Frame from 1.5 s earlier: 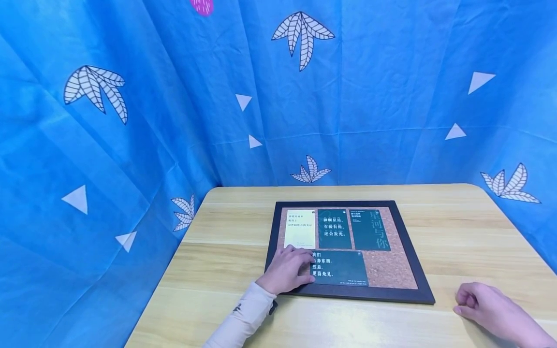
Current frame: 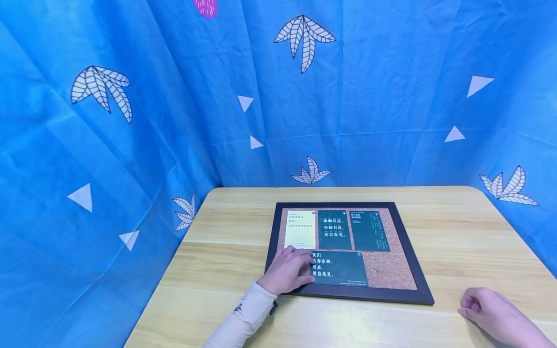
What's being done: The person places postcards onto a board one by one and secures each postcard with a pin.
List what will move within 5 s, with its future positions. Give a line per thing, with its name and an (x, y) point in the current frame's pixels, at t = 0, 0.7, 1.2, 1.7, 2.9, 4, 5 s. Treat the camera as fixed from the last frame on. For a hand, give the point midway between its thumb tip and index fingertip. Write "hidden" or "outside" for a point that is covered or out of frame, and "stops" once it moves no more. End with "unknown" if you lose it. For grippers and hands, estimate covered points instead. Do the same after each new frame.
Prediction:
small dark push pin: hidden (463, 310) (453, 297) (432, 279) (394, 258) (372, 254) (361, 251)
right hand: (460, 314) (463, 313) (452, 297) (431, 281) (390, 264) (372, 258) (360, 255)

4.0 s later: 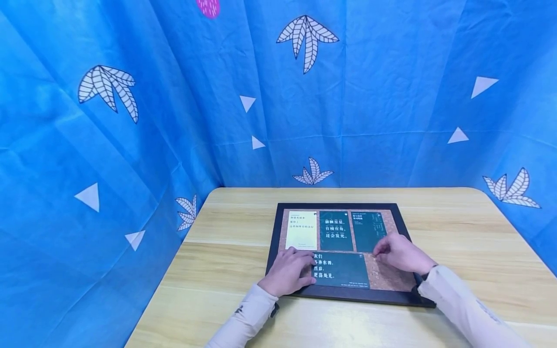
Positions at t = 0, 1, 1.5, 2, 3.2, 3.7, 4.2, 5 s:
small dark push pin: (373, 255) (363, 252) (360, 252) (360, 253) (360, 254) hidden hidden hidden
right hand: (374, 259) (361, 256) (361, 254) (361, 255) (358, 256) (360, 257) stops

